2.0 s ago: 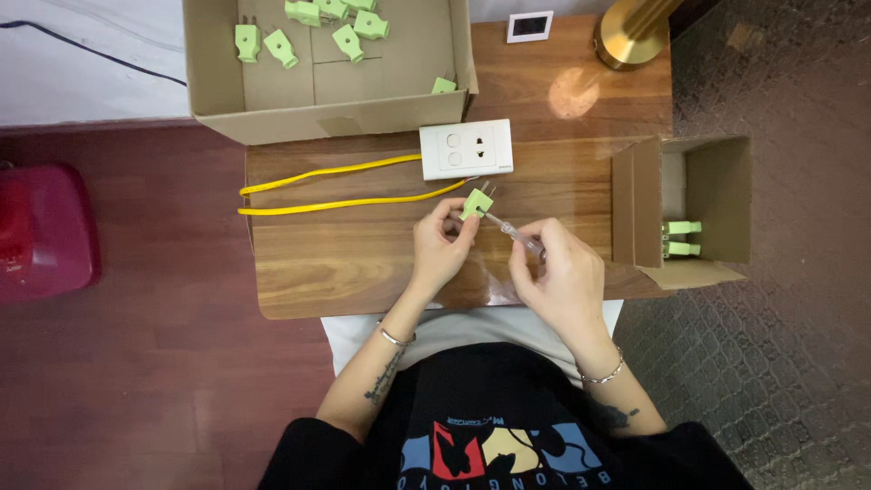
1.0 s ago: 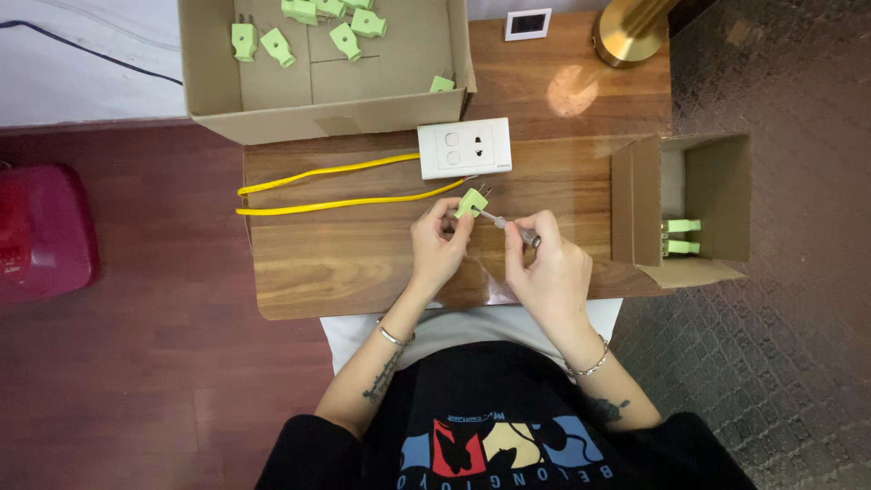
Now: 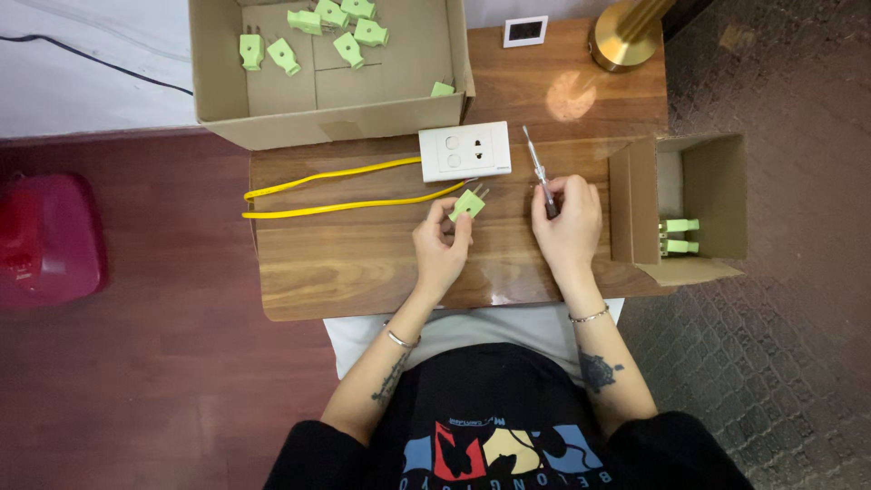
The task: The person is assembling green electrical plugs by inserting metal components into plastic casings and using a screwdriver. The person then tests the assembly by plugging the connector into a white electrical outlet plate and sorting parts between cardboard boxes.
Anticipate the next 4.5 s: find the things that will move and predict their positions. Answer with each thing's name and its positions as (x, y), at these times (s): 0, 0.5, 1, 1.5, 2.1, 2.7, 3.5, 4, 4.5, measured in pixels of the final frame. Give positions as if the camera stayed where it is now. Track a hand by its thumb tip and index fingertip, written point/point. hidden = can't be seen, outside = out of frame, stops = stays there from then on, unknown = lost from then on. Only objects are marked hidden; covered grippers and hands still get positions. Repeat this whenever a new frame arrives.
green electrical plug: (468, 206) (466, 213) (604, 196) hidden hidden hidden hidden hidden hidden
green electrical plug body: (370, 33) (370, 33) (370, 33) (370, 33) (370, 33) (370, 33) (394, 25) (415, 18) (473, 191)
left hand: (463, 215)/(463, 205) (472, 225)/(461, 209) (601, 207)/(599, 186) (693, 207)/(696, 204) (669, 226)/(673, 223) (501, 94)/(513, 87) (370, 30)/(377, 22) (410, 42)/(407, 7) (478, 214)/(466, 186)
right hand: (540, 191)/(551, 191) (538, 195)/(549, 191) (558, 186)/(570, 175) (572, 179)/(575, 178) (571, 179)/(571, 174) (578, 172)/(576, 170) (577, 178)/(574, 177) (570, 180)/(570, 178) (566, 182)/(566, 176)

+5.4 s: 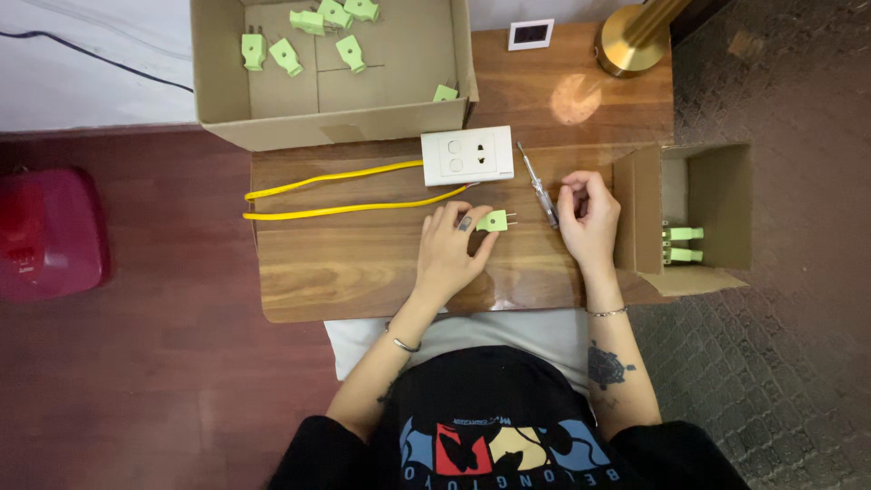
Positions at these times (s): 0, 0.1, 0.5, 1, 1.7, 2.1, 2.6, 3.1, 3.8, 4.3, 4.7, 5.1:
clear-handled tester screwdriver: (539, 186) (539, 186) (536, 190) (556, 188) (518, 205) (519, 203) (514, 201) (512, 199) (497, 216) (509, 213) (507, 202) (502, 208)
right hand: (567, 190)/(566, 184) (564, 191)/(563, 185) (534, 201)/(549, 198) (556, 202)/(569, 199) (508, 206)/(514, 202) (509, 203)/(516, 199) (500, 205)/(505, 197) (488, 202)/(504, 197) (498, 218)/(479, 221) (497, 220)/(498, 199) (501, 203)/(495, 192) (487, 223)/(492, 177)

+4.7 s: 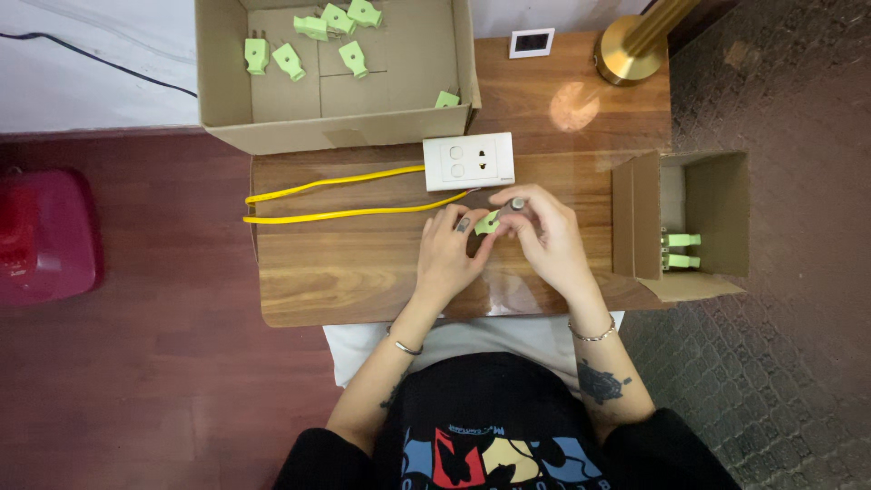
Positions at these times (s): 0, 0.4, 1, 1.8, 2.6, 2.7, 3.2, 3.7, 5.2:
clear-handled tester screwdriver: (509, 210) (505, 215) (504, 210) (502, 219) (503, 215) (500, 220) (497, 209) (502, 212) (502, 229)
right hand: (504, 210)/(498, 199) (490, 230)/(495, 185) (504, 218)/(492, 188) (486, 231)/(490, 194) (479, 232)/(490, 202) (478, 232)/(490, 213) (497, 219)/(487, 190) (505, 215)/(485, 204) (481, 239)/(500, 221)

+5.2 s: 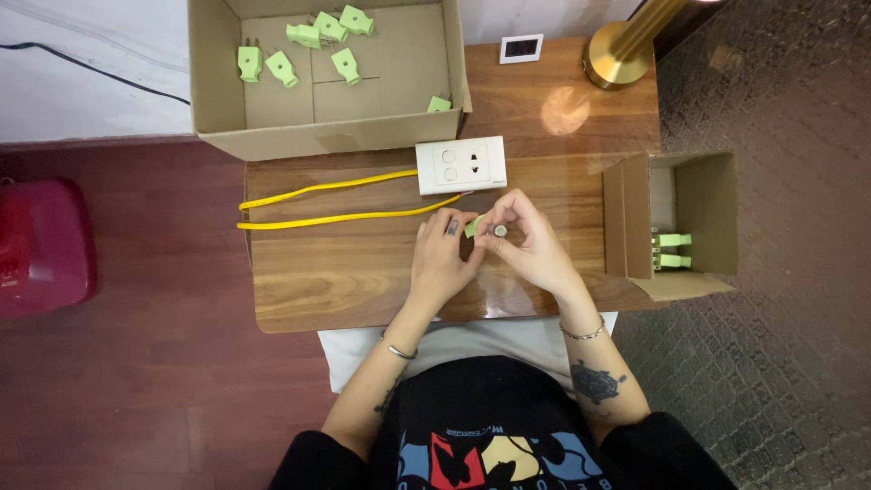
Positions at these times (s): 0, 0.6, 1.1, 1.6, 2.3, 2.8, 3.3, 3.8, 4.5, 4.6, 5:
clear-handled tester screwdriver: (495, 230) (496, 215) (495, 223) (497, 209) (512, 215) (558, 182) (548, 169) stops
right hand: (475, 241)/(492, 223) (498, 215)/(479, 208) (476, 233)/(485, 214) (494, 221)/(484, 195) (505, 217)/(508, 203) (556, 189)/(564, 189) (551, 192)/(554, 186) (514, 217)/(509, 208) (515, 221)/(506, 213) (505, 229)/(501, 218) (488, 249)/(488, 226)

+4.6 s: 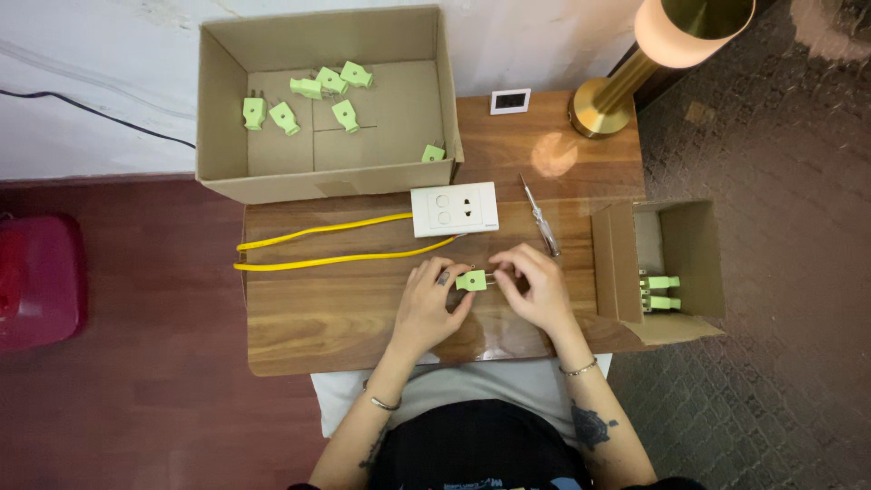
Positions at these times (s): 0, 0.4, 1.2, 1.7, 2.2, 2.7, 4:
green plug cover: hidden hidden (472, 280) (485, 266) (487, 252) (483, 255) (494, 245)
right hand: (496, 272)/(492, 262) (480, 292)/(479, 269) (481, 292)/(479, 270) (491, 281)/(491, 256) (498, 263)/(494, 244) (497, 263)/(486, 250) (503, 258)/(496, 248)

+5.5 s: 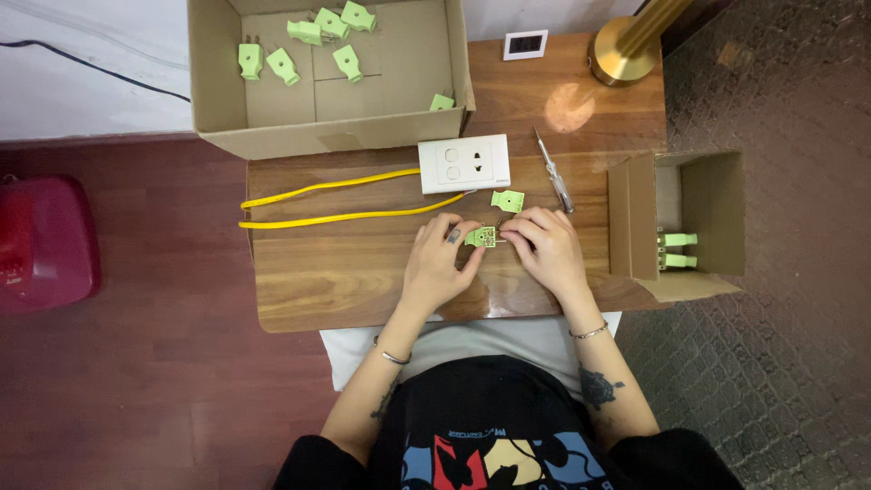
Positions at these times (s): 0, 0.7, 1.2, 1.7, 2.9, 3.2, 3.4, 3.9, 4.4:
small metal plug prong: (497, 231) (498, 229) (509, 221) (510, 212) stops
small metal plug prong: (497, 241) (497, 241) (497, 241) (497, 241) (495, 242) (495, 240) (501, 227) stops
right hand: (504, 233)/(504, 233) (509, 231)/(507, 231) (522, 219)/(522, 223) (522, 215)/(523, 216) (502, 243)/(501, 242) (504, 242)/(502, 240) (509, 234)/(509, 233) (515, 231)/(517, 232) (515, 227)/(515, 226)

